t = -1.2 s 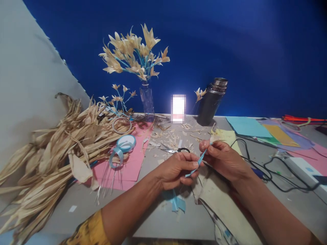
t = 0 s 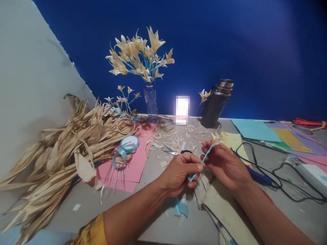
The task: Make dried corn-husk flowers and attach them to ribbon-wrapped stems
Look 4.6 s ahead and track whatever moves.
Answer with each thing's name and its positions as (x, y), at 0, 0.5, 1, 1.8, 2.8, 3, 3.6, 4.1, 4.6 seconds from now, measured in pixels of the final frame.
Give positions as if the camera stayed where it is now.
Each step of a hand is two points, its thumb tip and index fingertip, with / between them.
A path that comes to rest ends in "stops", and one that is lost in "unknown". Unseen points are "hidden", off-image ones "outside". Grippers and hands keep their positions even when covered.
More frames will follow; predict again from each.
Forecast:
corn-husk flower on blue ribbon-wrapped stem: (206, 155) (198, 148) (202, 153) (199, 146) (209, 154) (204, 149) (205, 148) (204, 149) (209, 149)
left hand: (208, 168)/(199, 165) (197, 161)/(193, 161) (199, 164)/(197, 164) (199, 158)/(192, 159) (206, 173)/(202, 170) (204, 166)/(196, 164) (202, 162)/(196, 164) (204, 160)/(194, 163) (200, 158)/(198, 161)
right hand: (214, 146)/(213, 147) (210, 143)/(216, 160) (205, 147)/(208, 150) (214, 142)/(214, 145) (215, 142)/(215, 144) (214, 145)/(210, 140) (198, 153)/(201, 159) (200, 152)/(199, 156) (202, 152)/(208, 161)

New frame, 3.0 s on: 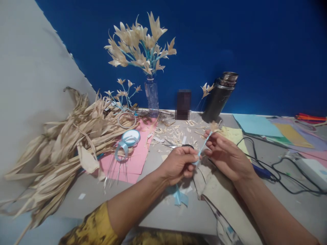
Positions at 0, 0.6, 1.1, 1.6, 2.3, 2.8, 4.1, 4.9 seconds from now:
blue hot glue gun: (258, 170) (258, 170) (258, 170) (258, 170) (258, 170) (258, 170) (241, 157) (241, 160)
corn-husk flower on blue ribbon-wrapped stem: (205, 143) (206, 142) (205, 142) (210, 142) (210, 141) (198, 139) (188, 134) (224, 137)
left hand: (205, 159)/(197, 157) (203, 155)/(197, 158) (205, 153)/(195, 156) (201, 151)/(198, 154) (207, 163)/(201, 160) (197, 152)/(194, 156) (190, 146)/(185, 149) (224, 146)/(220, 143)
right hand: (216, 138)/(211, 134) (199, 147)/(202, 152) (201, 146)/(200, 150) (203, 145)/(208, 154) (202, 146)/(208, 155) (200, 146)/(196, 149) (238, 142)/(232, 143) (257, 171)/(242, 160)

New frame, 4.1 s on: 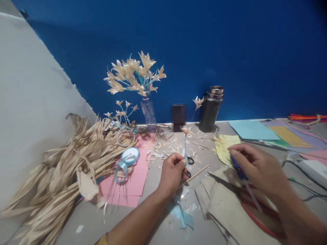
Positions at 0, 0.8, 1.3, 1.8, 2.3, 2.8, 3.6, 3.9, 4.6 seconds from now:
blue hot glue gun: (238, 167) (243, 169) (306, 152) (298, 121) (291, 136) (240, 151) (236, 143) (243, 143) (223, 161)
corn-husk flower on blue ribbon-wrapped stem: (185, 148) (221, 146) (218, 138) (222, 149) (216, 137) (203, 140) (214, 145) (219, 144) (198, 134)
left hand: (189, 160)/(184, 163) (223, 156)/(219, 153) (216, 149)/(214, 148) (224, 155)/(219, 155) (217, 146)/(214, 146) (206, 150)/(201, 153) (220, 161)/(214, 161) (219, 165)/(215, 163) (200, 150)/(197, 151)
right hand: (233, 151)/(229, 153) (262, 179)/(245, 168) (290, 159)/(280, 155) (282, 117)/(275, 125) (275, 143)/(288, 151) (228, 156)/(229, 165) (217, 149)/(218, 150) (220, 147)/(221, 148) (214, 165)/(219, 170)

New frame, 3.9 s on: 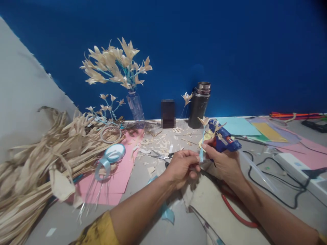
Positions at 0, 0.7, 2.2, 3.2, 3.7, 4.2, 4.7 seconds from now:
blue hot glue gun: (224, 137) (203, 154) (204, 155) (222, 147) (229, 161) (212, 167) (214, 168)
corn-husk flower on blue ribbon-wrapped stem: (203, 140) (183, 130) (184, 130) (184, 131) (192, 135) stops
left hand: (202, 159)/(198, 158) (185, 145)/(182, 146) (188, 144)/(182, 147) (188, 144)/(181, 147) (193, 150)/(187, 151) stops
right hand: (203, 142)/(205, 144) (198, 160)/(203, 165) (199, 160)/(205, 165) (220, 153)/(226, 153) (230, 168)/(228, 168) (208, 170)/(212, 173) (208, 174)/(215, 178)

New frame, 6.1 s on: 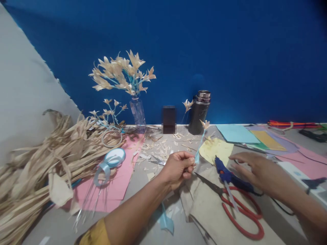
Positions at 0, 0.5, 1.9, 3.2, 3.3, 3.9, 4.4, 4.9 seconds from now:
corn-husk flower on blue ribbon-wrapped stem: (201, 143) (210, 151) (211, 149) (212, 153) (212, 153) (211, 152) (214, 161) (215, 157)
left hand: (200, 160)/(193, 159) (206, 166)/(200, 166) (206, 166)/(199, 165) (197, 169)/(197, 178) (194, 160)/(190, 175) (199, 171)/(199, 175) (209, 183)/(205, 187) (204, 182)/(200, 184)
right hand: (230, 164)/(228, 162) (208, 144)/(211, 151) (213, 149)/(205, 147) (215, 148)/(211, 152) (213, 148)/(210, 153) (208, 150)/(205, 155) (217, 156)/(211, 158) (208, 160)/(207, 165)

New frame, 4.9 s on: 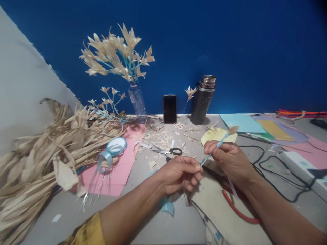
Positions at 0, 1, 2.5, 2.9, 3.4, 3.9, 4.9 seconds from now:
corn-husk flower on blue ribbon-wrapped stem: (217, 146) (226, 133) (213, 140) (214, 140) (216, 148) (213, 142) (216, 141)
small white strip of tape: (173, 143) hidden (196, 153) (200, 157) (206, 169) (206, 161) (205, 158)
left hand: (204, 170)/(200, 172) (170, 145)/(168, 146) (195, 154)/(199, 154) (203, 158)/(198, 156) (210, 168)/(202, 165) (208, 162)/(201, 160) (207, 159)/(201, 160)
right hand: (210, 148)/(208, 154) (220, 132)/(219, 137) (205, 140)/(206, 145) (205, 141)/(206, 144) (218, 146)/(213, 152) (207, 147)/(205, 153) (210, 145)/(203, 143)

